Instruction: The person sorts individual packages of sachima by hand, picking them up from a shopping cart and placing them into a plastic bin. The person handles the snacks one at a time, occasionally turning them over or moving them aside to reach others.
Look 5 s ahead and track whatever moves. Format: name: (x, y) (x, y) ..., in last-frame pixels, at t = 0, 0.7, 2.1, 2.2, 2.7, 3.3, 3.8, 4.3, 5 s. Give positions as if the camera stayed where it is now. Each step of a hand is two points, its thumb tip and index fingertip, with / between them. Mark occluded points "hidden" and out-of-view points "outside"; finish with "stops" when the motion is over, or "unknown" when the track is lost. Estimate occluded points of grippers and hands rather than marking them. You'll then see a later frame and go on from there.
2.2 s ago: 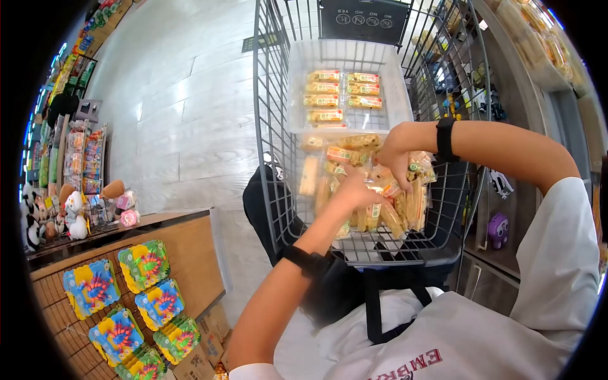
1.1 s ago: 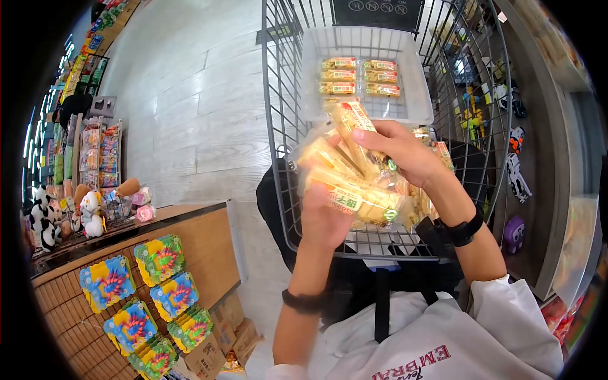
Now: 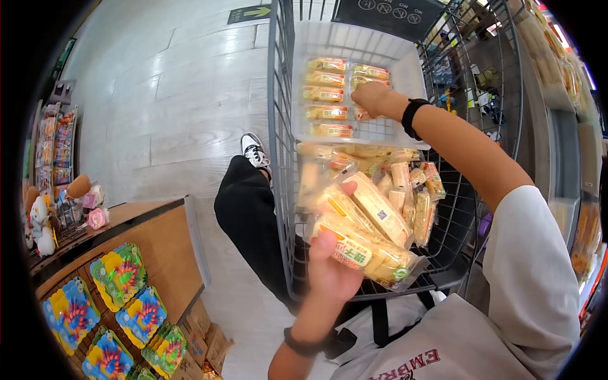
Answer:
bunch of yellow sachima packages: (361, 237) (367, 235) (359, 234) (357, 232) (360, 231) (355, 227) (356, 228) (357, 228) (363, 219)
yellow sachima package: hidden (379, 204) (386, 106) (378, 111) (373, 128) stops
left hand: (325, 231)/(353, 182) (336, 237)/(348, 179) (334, 230)/(345, 178) (332, 229)/(343, 177) (335, 226)/(348, 176) (330, 222)/(345, 178) (332, 223)/(346, 178) (332, 221)/(343, 176) (342, 205)/(344, 173)
right hand: (374, 107)/(364, 100) (373, 194)/(370, 164) (388, 102)/(387, 86) (391, 104)/(388, 90) (388, 119)/(385, 116) (366, 113)/(354, 96) (378, 95)/(384, 90) (388, 105)/(383, 104) (365, 150)/(353, 134)

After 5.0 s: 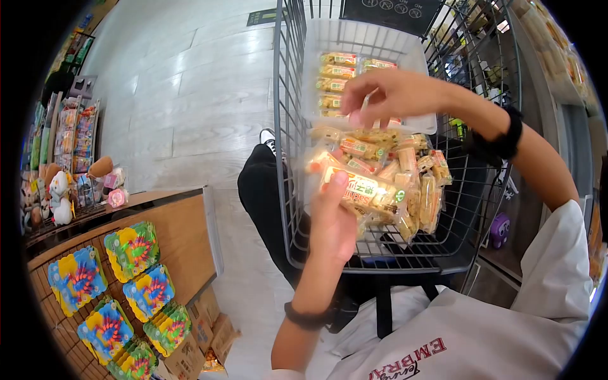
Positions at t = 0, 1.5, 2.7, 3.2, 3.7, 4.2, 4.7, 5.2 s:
bunch of yellow sachima packages: (359, 187) (343, 181) hidden hidden hidden hidden hidden hidden
yellow sachima package: hidden hidden (344, 175) (340, 170) (346, 65) (337, 84) stops
left hand: (337, 168)/(344, 146) (331, 170)/(350, 152) (334, 165)/(311, 142) (343, 160)/(310, 146) (374, 217)/(379, 195) (370, 221)/(371, 203) (376, 220)/(369, 210) (381, 211)/(380, 190)
right hand: (360, 123)/(351, 112) (342, 51)/(357, 53) (348, 62)/(353, 56) (360, 170)/(349, 145) (362, 66)/(360, 58) (351, 91)/(350, 79) (439, 197)/(389, 182) (436, 196)/(393, 191)

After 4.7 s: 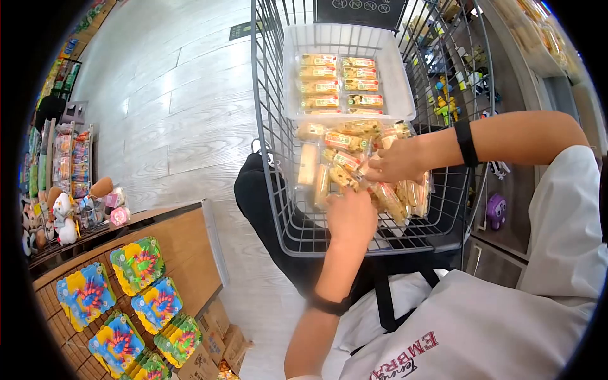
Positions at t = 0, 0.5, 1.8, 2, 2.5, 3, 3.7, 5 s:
bunch of yellow sachima packages: hidden hidden (372, 149) (325, 177) (320, 181) (329, 186) (325, 180) (321, 179)
yellow sachima package: hidden hidden (413, 135) (361, 160) (350, 127) (346, 63) (318, 99) hidden
yellow sachima package: hidden hidden hidden hidden hidden hidden (337, 173) (334, 98)
left hand: (366, 210)/(359, 201) (369, 200)/(366, 180) (369, 167)/(338, 139) (306, 159)/(323, 138) (309, 161)/(317, 148) (321, 170)/(326, 154) (320, 168)/(323, 154) (311, 161)/(315, 155)
right hand: (426, 181)/(375, 173) (423, 181)/(380, 182) (408, 147)/(359, 131) (337, 146)/(331, 154) (346, 121)/(324, 113) (343, 67)/(337, 46) (331, 94)/(329, 86) (345, 97)/(339, 80)

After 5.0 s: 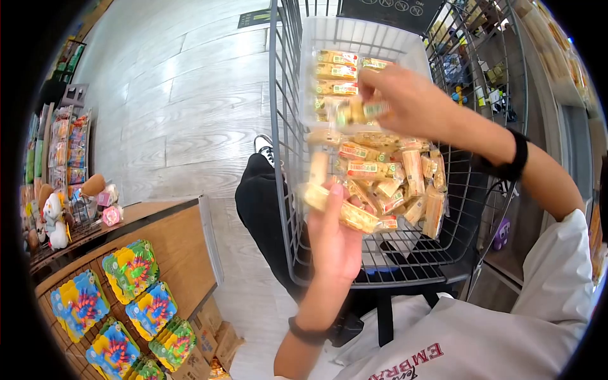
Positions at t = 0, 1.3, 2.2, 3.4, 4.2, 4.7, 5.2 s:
yellow sachima package: (361, 111) (338, 117) stops
yellow sachima package: hidden hidden hidden (353, 157) (408, 165) (404, 173) (428, 59)
left hand: (332, 188)/(336, 179) (401, 214)/(398, 197) (389, 232)/(387, 234) (372, 213)/(363, 194) (368, 209)/(355, 179) (368, 211)/(358, 184) (370, 217)/(351, 191)
right hand: (375, 113)/(372, 92) (393, 55)/(392, 44) (379, 201)/(360, 159) (360, 183)/(345, 143) (392, 177)/(383, 144) (408, 197)/(389, 156) (439, 57)/(429, 41)

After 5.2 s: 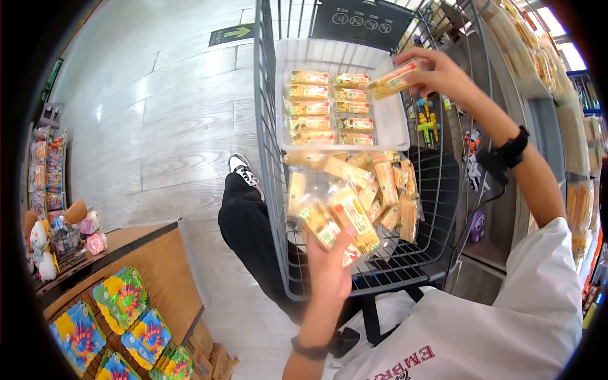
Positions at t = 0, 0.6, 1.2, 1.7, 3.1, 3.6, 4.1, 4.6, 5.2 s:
yellow sachima package: (397, 79) (351, 92) (344, 94) (346, 92) hidden hidden (354, 96) stops
yellow sachima package: (354, 218) (352, 217) (350, 217) (351, 215) (360, 93) (351, 111) (356, 112) stops
yellow sachima package: (325, 228) (327, 232) (326, 229) (324, 229) (335, 227) (343, 226) (333, 206) (355, 103) (357, 118)
left hand: (352, 229)/(331, 207) (348, 226)/(340, 210) (346, 226)/(335, 208) (348, 226)/(335, 207) (341, 221)/(343, 208) (322, 229)/(345, 207) (349, 224)/(328, 197) (356, 228)/(341, 206) (360, 230)/(360, 216)
right hand: (408, 76)/(398, 61) (358, 89)/(365, 77) (350, 93)/(351, 84) (352, 103)/(347, 101) (370, 93)/(367, 79) (356, 105)/(352, 97) (354, 212)/(343, 182) (367, 104)/(361, 91) (338, 127)/(338, 117)

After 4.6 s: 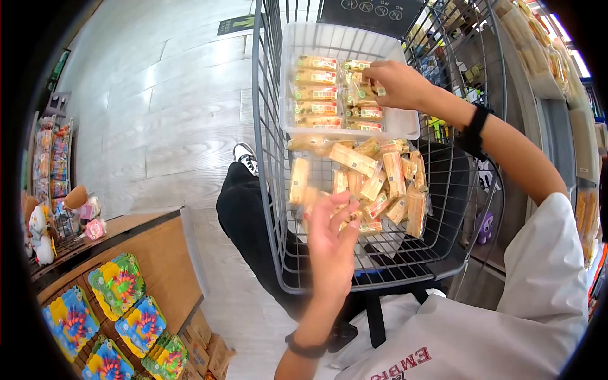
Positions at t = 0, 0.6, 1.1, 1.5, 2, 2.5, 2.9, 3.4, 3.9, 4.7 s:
yellow sachima package: (363, 88) (365, 104) (366, 119) stops
bunch of yellow sachima packages: hidden hidden hidden hidden hidden (355, 182) (354, 202) (320, 209) (331, 211) (359, 215)
yellow sachima package: hidden hidden hidden hidden hidden hidden hidden (367, 196) (407, 175) (400, 92)
left hand: (360, 219)/(345, 194) (365, 221)/(364, 206) (342, 218)/(338, 208) (342, 217)/(339, 211) (342, 216)/(338, 209) (341, 215)/(335, 209) (313, 218)/(309, 209) (371, 215)/(311, 180) (363, 221)/(334, 180) (389, 239)/(363, 196)
right hand: (376, 90)/(370, 76) (345, 111)/(345, 101) (386, 211)/(349, 190) (385, 209)/(353, 190) (384, 209)/(357, 194) (380, 204)/(356, 189) (379, 207)/(340, 184) (349, 228)/(331, 173) (452, 189)/(419, 158) (402, 95)/(390, 59)

